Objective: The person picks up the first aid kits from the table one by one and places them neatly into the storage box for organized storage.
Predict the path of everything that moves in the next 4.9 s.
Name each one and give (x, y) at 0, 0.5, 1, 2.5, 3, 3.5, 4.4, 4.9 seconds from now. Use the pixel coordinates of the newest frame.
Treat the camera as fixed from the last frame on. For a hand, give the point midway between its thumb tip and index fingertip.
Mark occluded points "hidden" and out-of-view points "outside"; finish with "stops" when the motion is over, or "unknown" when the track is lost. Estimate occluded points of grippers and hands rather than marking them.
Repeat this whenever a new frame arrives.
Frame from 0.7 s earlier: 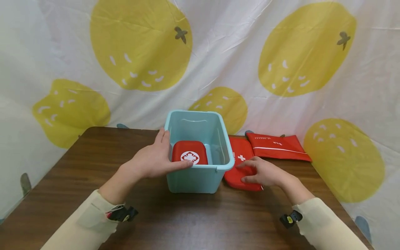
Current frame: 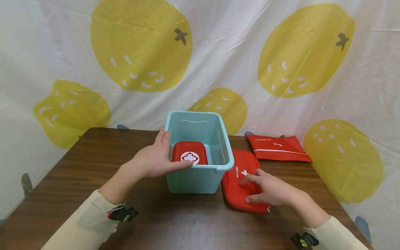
red zippered first aid bag with white cross: (244, 180) (247, 187) (249, 190) (249, 189) (250, 186) (249, 179) (254, 167) (259, 161)
right hand: (242, 191) (245, 197) (248, 183) (250, 156) (250, 152) (253, 145) (260, 134) (266, 128)

